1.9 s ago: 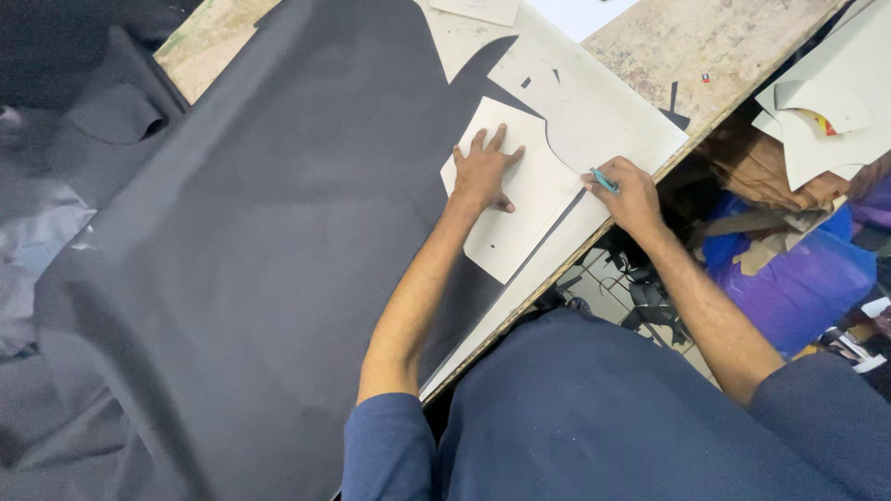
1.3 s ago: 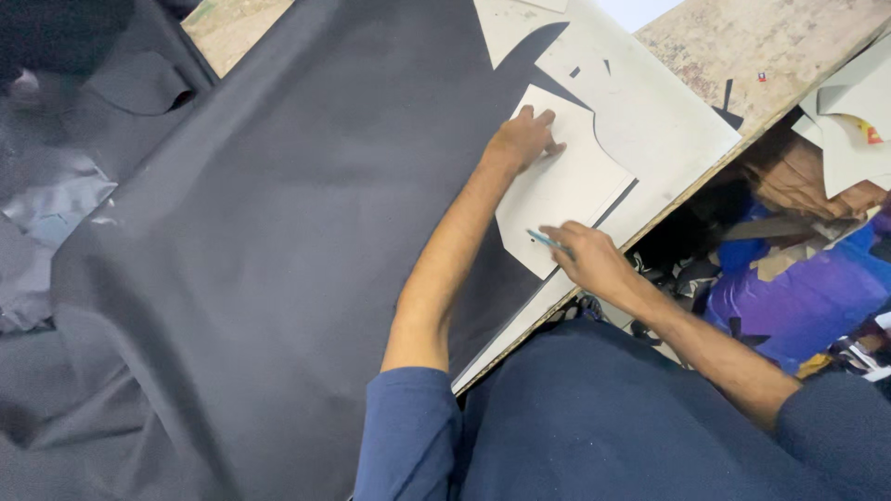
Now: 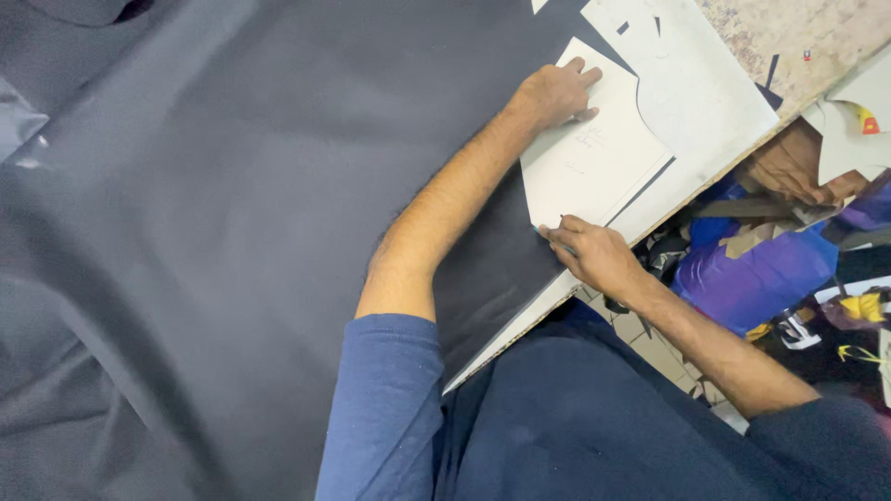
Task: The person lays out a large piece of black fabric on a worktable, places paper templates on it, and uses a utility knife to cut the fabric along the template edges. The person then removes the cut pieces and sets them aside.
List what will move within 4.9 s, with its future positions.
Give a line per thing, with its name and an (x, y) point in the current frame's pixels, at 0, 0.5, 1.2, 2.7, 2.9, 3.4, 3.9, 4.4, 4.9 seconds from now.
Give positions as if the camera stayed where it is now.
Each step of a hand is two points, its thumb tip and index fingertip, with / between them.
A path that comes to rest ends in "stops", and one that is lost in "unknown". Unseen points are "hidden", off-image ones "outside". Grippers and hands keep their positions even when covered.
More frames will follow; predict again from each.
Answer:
cream paper template: (593, 146) (574, 138) (560, 131) (379, 223) (377, 224) (379, 229) (378, 227) (421, 216) (442, 226)
teal utility knife: (551, 237) (591, 248) (616, 155) (637, 109) (637, 102) (640, 93) (751, 46) (515, 172) (532, 167)
cut black fabric panel: hidden hidden hidden (560, 127) (563, 131) (571, 135) (677, 67) (681, 77) (681, 77)
left hand: (598, 118)/(571, 103) (557, 116)/(576, 96) (532, 180)/(514, 176) (437, 261)/(438, 248) (431, 264)/(439, 251) (434, 273)/(440, 258) (436, 269)/(440, 254) (511, 283)/(516, 267) (447, 324)/(392, 269)
right hand: (556, 250)/(543, 232) (610, 246)/(593, 229) (614, 161)/(614, 143) (617, 126)/(650, 109) (623, 124)/(643, 117) (623, 112)/(627, 108) (725, 60)/(746, 54) (503, 182)/(504, 175) (522, 174)/(521, 157)

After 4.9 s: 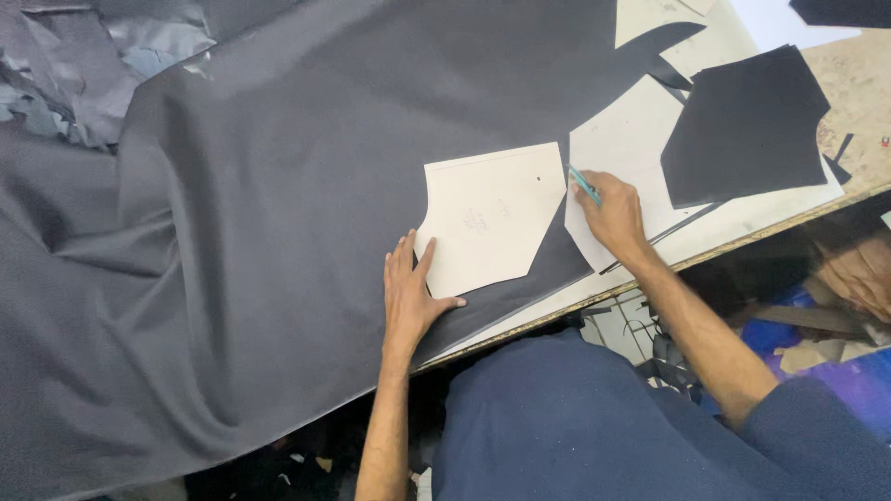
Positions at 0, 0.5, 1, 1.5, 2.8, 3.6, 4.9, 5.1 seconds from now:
cream paper template: (487, 216) (495, 223) (496, 223) (495, 225) (493, 232) (491, 233) (499, 231) (500, 233)
teal utility knife: (585, 186) (567, 281) (565, 283) (560, 283) (553, 294) (545, 289) (540, 305) (536, 308)
left hand: (465, 307)/(431, 240) (497, 320)/(457, 270) (487, 324)/(459, 275) (483, 328)/(457, 279) (473, 333)/(452, 287) (480, 260)/(548, 204) (496, 284)/(562, 207) (496, 291)/(562, 213)
right hand: (574, 190)/(577, 176) (573, 292)/(553, 262) (580, 292)/(558, 263) (582, 293)/(553, 263) (578, 302)/(549, 273) (567, 295)/(550, 270) (502, 338)/(481, 328) (495, 342)/(484, 335)

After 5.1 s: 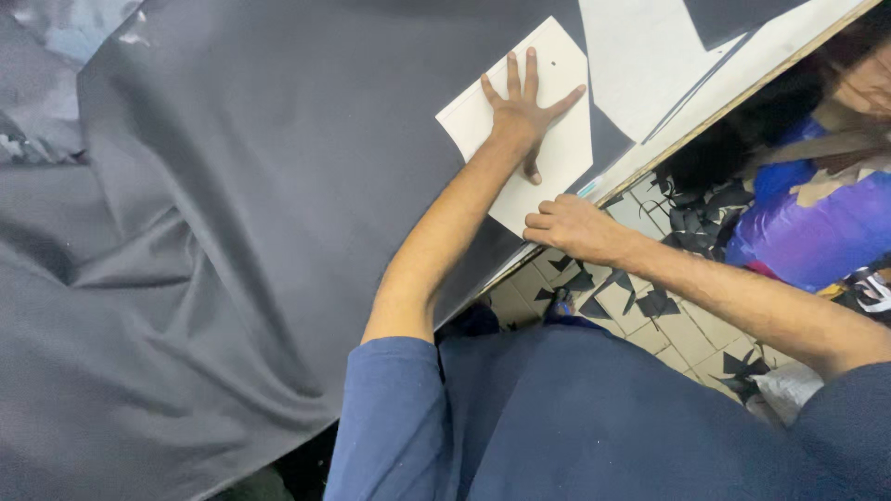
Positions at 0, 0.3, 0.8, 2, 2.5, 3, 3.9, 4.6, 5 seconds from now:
teal utility knife: (582, 192) (586, 178) (706, 118) hidden (613, 176) (629, 135) (644, 159) (467, 63) (470, 68)
black fabric offcut: hidden hidden hidden (589, 183) (609, 140) (603, 130) (620, 176) hidden hidden
left hand: (531, 191)/(582, 86) (537, 196)/(584, 90) (537, 194)/(585, 88) (536, 189)/(577, 76) (538, 186)/(578, 72) (541, 173)/(584, 70) (530, 175)/(554, 76) (536, 144)/(536, 103) (530, 150)/(527, 112)
right hand: (547, 240)/(534, 236) (553, 234)/(539, 232) (649, 148)/(636, 138) (595, 120)/(597, 121) (606, 189)/(609, 183) (640, 166)/(636, 148) (662, 142)/(637, 143) (447, 85)/(430, 88) (448, 104)/(428, 96)

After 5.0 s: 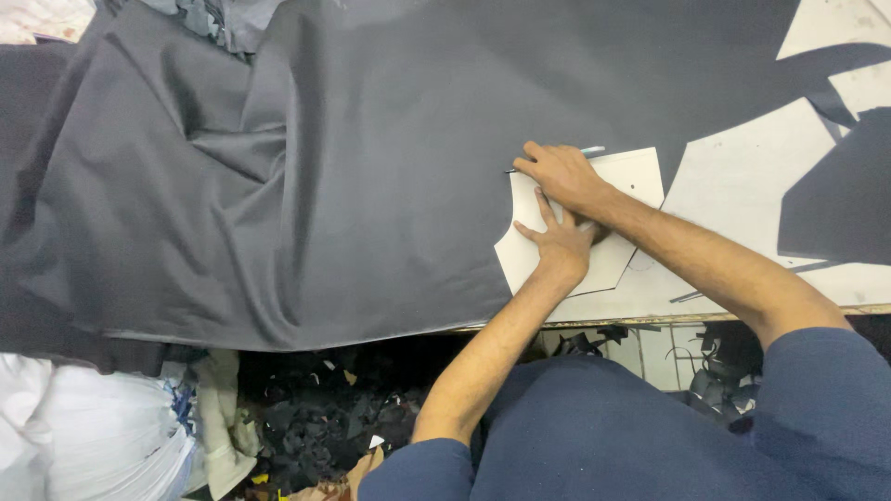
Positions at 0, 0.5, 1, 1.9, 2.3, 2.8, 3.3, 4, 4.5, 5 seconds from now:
cream paper template: (578, 220) (576, 220) (579, 217) (579, 217) (581, 216) (589, 229) (602, 233) (609, 248) (606, 239) (599, 233)
teal utility knife: (564, 159) (745, 134) (673, 159) (665, 153) (688, 270) (538, 215) (536, 206) (483, 300) (528, 291) (548, 335)
left hand: (580, 249)/(599, 217) (562, 249)/(618, 209) (574, 240)/(626, 204) (579, 238)/(629, 202) (583, 233)/(628, 199) (599, 200)/(581, 186) (605, 203)/(599, 195) (612, 210)/(618, 203) (606, 207)/(606, 200) (605, 197)/(591, 184)
right hand: (529, 176)/(516, 161) (698, 149)/(670, 136) (667, 161)/(671, 150) (665, 159)/(665, 152) (687, 272)/(689, 264) (530, 221)/(539, 208) (529, 209)/(534, 199) (497, 273)/(506, 268) (523, 299)/(527, 284) (549, 359)/(550, 344)

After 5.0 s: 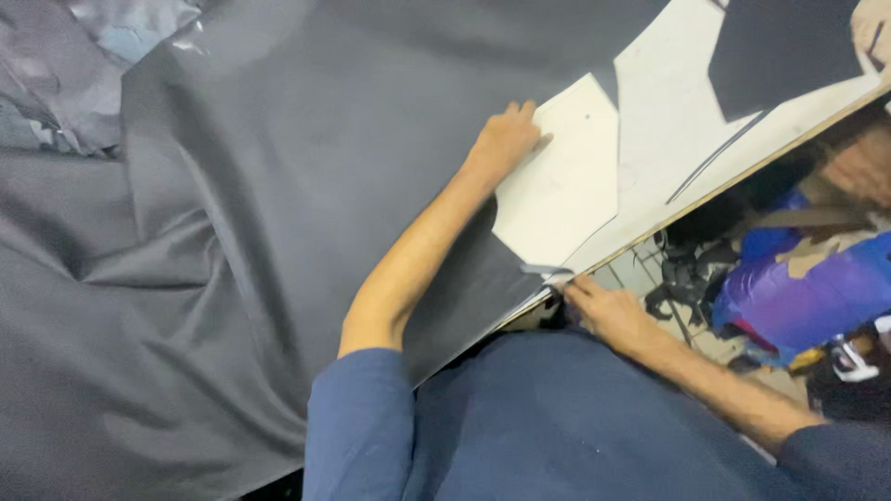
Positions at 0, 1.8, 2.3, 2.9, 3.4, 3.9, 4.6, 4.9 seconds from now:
cream paper template: (560, 174) (378, 44) (381, 32) (347, 3) (390, 30) (418, 87) (421, 82) (419, 76)
teal utility knife: (564, 287) (673, 125) stops
cut black fabric panel: (782, 53) (782, 53) (782, 53) (782, 53) (782, 53) (782, 53) outside outside
cut black fabric panel: hidden (556, 132) outside outside outside stops
left hand: (552, 138)/(531, 133) (393, 154)/(373, 151) (391, 157)/(372, 156) (393, 164)/(376, 164) (387, 161)/(367, 160) (376, 165)/(353, 167) (379, 127)/(357, 128) (376, 121)/(354, 124)
right hand: (575, 308)/(568, 294) (574, 80)/(583, 90) outside outside outside outside outside outside

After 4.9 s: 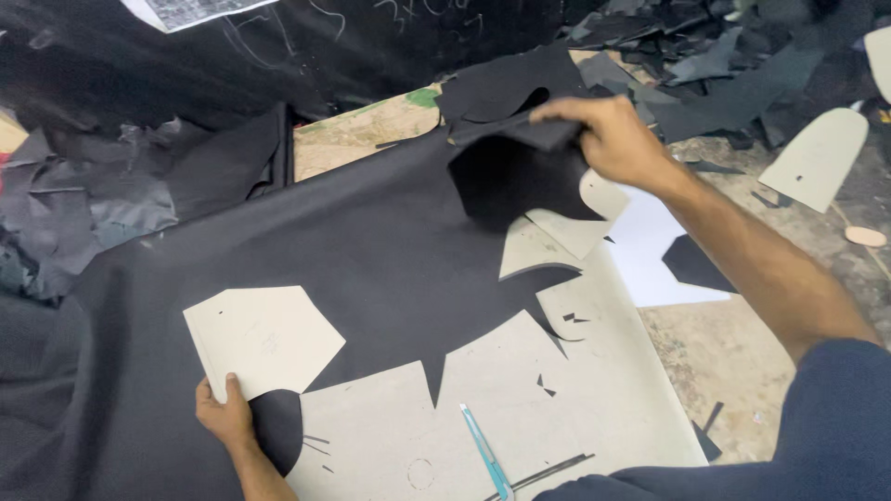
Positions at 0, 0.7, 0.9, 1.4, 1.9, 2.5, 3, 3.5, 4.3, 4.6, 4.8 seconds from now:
cream paper template: (262, 341) (261, 338) (259, 335) (591, 329) outside outside outside outside outside outside hidden
teal utility knife: (486, 452) (486, 452) (486, 452) (486, 452) (486, 452) (473, 444) (656, 384) (697, 360) (711, 358) stops
cut black fabric panel: (522, 174) (509, 100) stops
large black fabric sheet: (209, 271) (209, 271) (209, 271) (209, 271) (209, 271) (209, 271) (209, 271) (209, 271) (195, 367) (164, 376) (148, 391)
left hand: (225, 361)/(211, 357) (222, 359)/(210, 357) (220, 358)/(209, 352) (548, 395)/(537, 372) (625, 492)/(636, 468) (523, 478)/(475, 432) (671, 437)/(628, 370) (426, 461)/(413, 440) (246, 497)/(231, 485) outside/(177, 492) outside
right hand: (586, 131)/(535, 113) (529, 112)/(532, 114) (551, 142)/(547, 140) (655, 426)/(644, 397) outside (863, 493)/outside (650, 422)/(644, 388) (696, 368)/(687, 345) (505, 280)/(518, 267) (504, 280)/(521, 268) (498, 287)/(522, 267)

